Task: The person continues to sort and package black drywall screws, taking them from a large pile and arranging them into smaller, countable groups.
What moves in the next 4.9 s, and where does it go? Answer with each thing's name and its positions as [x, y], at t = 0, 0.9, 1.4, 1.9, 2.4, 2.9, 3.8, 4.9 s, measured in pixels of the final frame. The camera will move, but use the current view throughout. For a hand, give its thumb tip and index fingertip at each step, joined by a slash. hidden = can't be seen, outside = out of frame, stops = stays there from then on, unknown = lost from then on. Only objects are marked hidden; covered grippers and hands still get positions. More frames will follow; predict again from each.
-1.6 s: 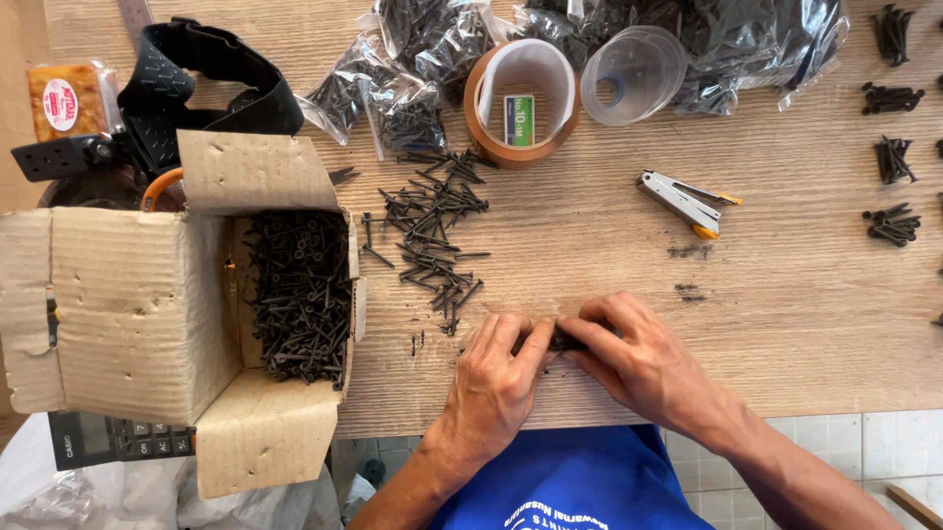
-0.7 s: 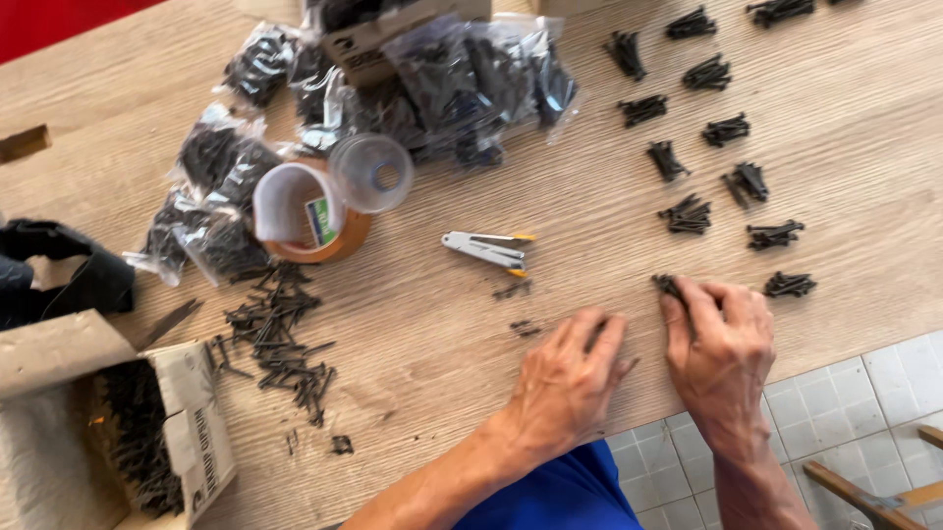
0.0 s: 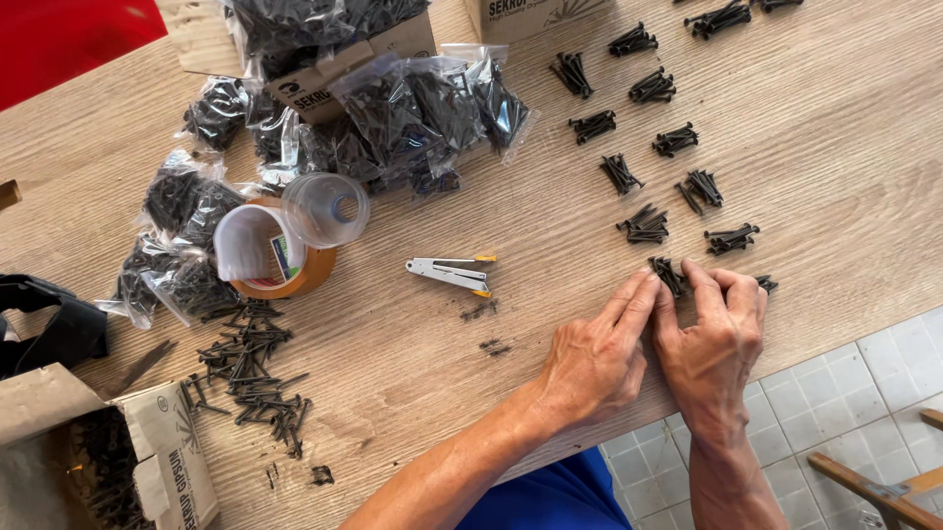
bunch of black screws: hidden hidden [313, 421] [354, 402] [359, 400] [359, 406] [355, 413] [363, 457]
left hand: [632, 351]/[662, 281] [263, 455]/[257, 434] [312, 448]/[300, 430] [346, 419]/[344, 402] [347, 422]/[347, 397] [346, 423]/[342, 408] [338, 425]/[342, 421] [360, 460]/[352, 440]
right hand: [662, 280]/[686, 262] [382, 408]/[352, 400] [347, 421]/[324, 405] [386, 401]/[373, 391] [388, 400]/[374, 389] [393, 401]/[374, 387] [404, 395]/[393, 397] [386, 452]/[363, 455]

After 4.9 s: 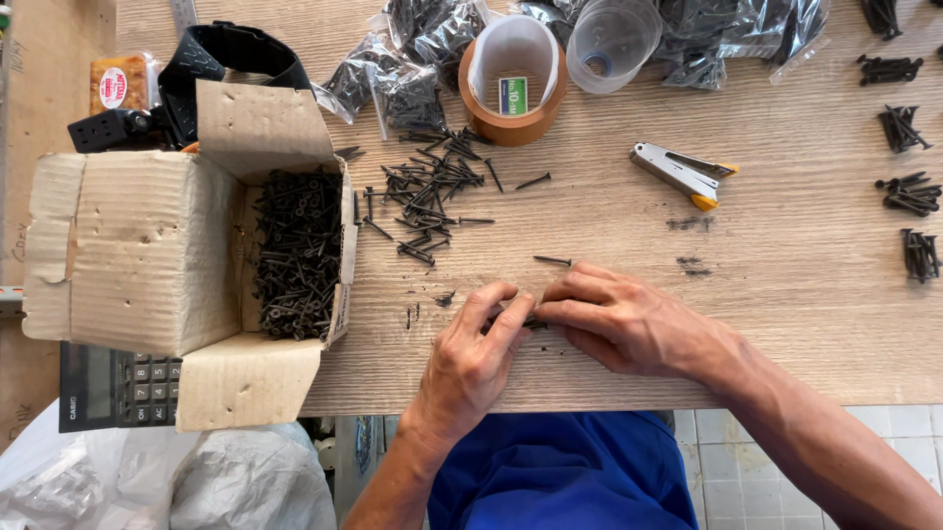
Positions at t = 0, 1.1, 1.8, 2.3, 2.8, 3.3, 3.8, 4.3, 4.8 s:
left hand: [525, 323]/[533, 296] [511, 318]/[539, 314] [521, 322]/[536, 312] [520, 325]/[532, 318] [516, 321]/[530, 317] [519, 326]/[533, 319] [518, 326]/[533, 319] [522, 324]/[534, 314] [531, 320]/[516, 269]
right hand: [557, 324]/[530, 319] [543, 205]/[546, 200] [544, 219]/[538, 205] [491, 177]/[504, 170] [517, 180]/[540, 182] [516, 204]/[535, 205] [486, 212]/[480, 202] [559, 265]/[556, 258] [544, 276]/[536, 269]

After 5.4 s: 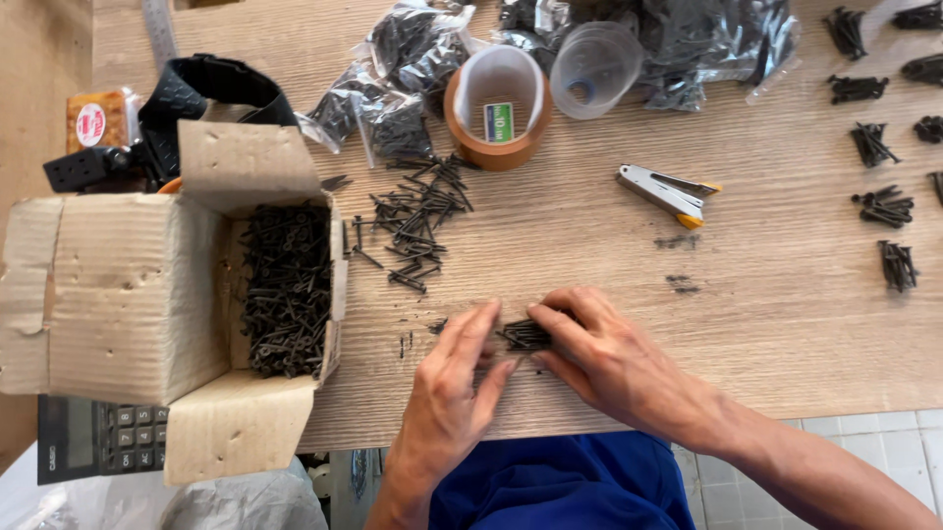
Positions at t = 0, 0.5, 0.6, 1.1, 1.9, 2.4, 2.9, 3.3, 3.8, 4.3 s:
bunch of black screws: [526, 334] [526, 338] [528, 338] [684, 326] [784, 120] [794, 121] stops
bunch of black screws: hidden hidden hidden hidden hidden hidden hidden hidden [511, 239] [565, 267]
left hand: [511, 360]/[499, 304] [527, 344]/[521, 319] [531, 344]/[525, 320] [678, 335]/[689, 312] [752, 181]/[785, 98] [750, 183]/[794, 98] [647, 193]/[685, 153] [397, 229]/[406, 191] [471, 275]/[466, 237] [548, 289]/[551, 255]
right hand: [532, 354]/[530, 310] [536, 356]/[529, 328] [537, 354]/[530, 325] [694, 349]/[681, 317] [766, 132]/[772, 128] [769, 148]/[781, 123] [648, 214]/[651, 211] [477, 247]/[448, 199] [543, 256]/[520, 257] [597, 264]/[592, 267]

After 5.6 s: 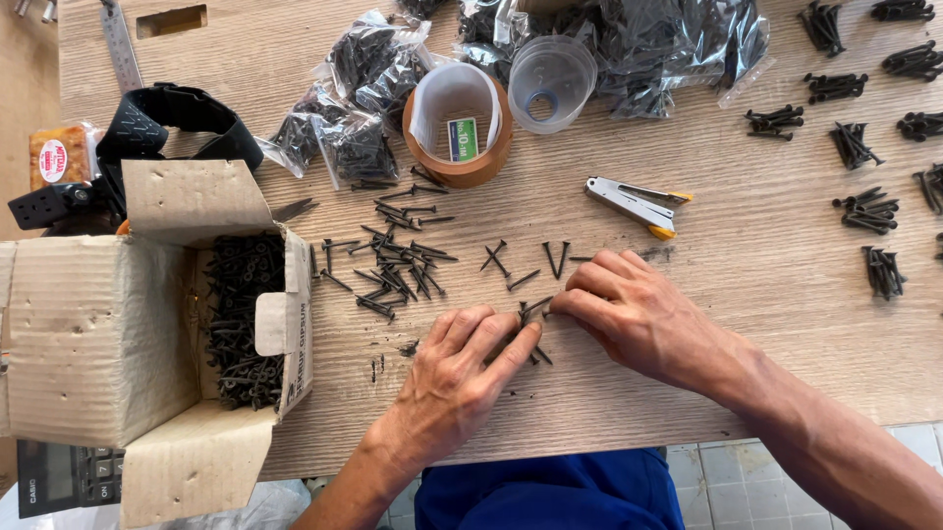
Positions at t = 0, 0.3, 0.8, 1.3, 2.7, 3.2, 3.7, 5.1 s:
bunch of black screws: [532, 322] [527, 337] [522, 367] [524, 375] [512, 385] stops
left hand: [511, 346]/[536, 324] [512, 348]/[526, 342] [504, 380]/[517, 368] [519, 390]/[518, 365] [499, 389]/[511, 376] [502, 389]/[521, 386] stops
right hand: [568, 307]/[559, 309] [572, 298]/[572, 297] [540, 367]/[528, 354] [533, 359]/[560, 364] [546, 344]/[532, 336] [610, 277]/[604, 267] [598, 294]/[598, 284] [623, 272]/[586, 282]

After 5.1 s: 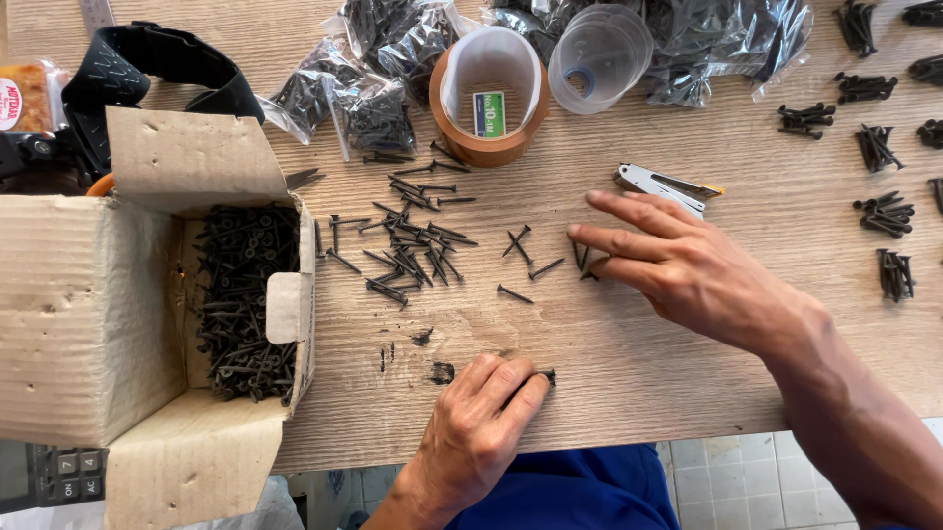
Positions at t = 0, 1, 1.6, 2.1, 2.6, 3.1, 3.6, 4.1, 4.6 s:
bunch of black screws: [539, 378] [539, 384] [551, 385] [552, 381] [720, 289] [803, 181] [795, 176] [809, 181] [809, 181]
left hand: [527, 384]/[543, 381] [528, 396]/[531, 359] [539, 391]/[552, 360] [544, 395]/[552, 357] [698, 344]/[727, 303] [790, 267]/[806, 195] [770, 266]/[783, 202] [513, 291]/[540, 240] [517, 281]/[536, 263]
right hand: [644, 265]/[606, 273] [646, 269]/[595, 260] [576, 318]/[577, 300] [567, 389]/[547, 360] [742, 314]/[730, 276] [801, 188]/[806, 168] [808, 185]/[816, 155] [579, 282]/[566, 267] [574, 265]/[581, 257]

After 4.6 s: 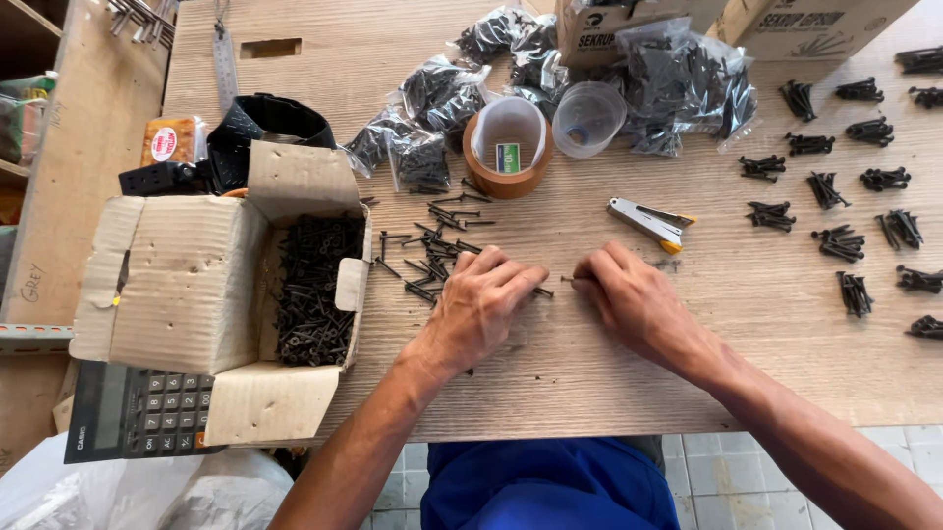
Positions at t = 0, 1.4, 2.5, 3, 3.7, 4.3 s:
bunch of black screws: [542, 290] [534, 313] [512, 315] [513, 325] [512, 326] [567, 305]
left hand: [530, 292]/[546, 277] [504, 337]/[537, 290] [502, 332]/[511, 288] [499, 327]/[506, 290] [498, 348]/[509, 298] [561, 321]/[575, 283]
right hand: [579, 285]/[585, 278] [538, 322]/[539, 319] [522, 314]/[525, 302] [535, 330]/[530, 323] [532, 364]/[531, 327] [574, 317]/[570, 299]

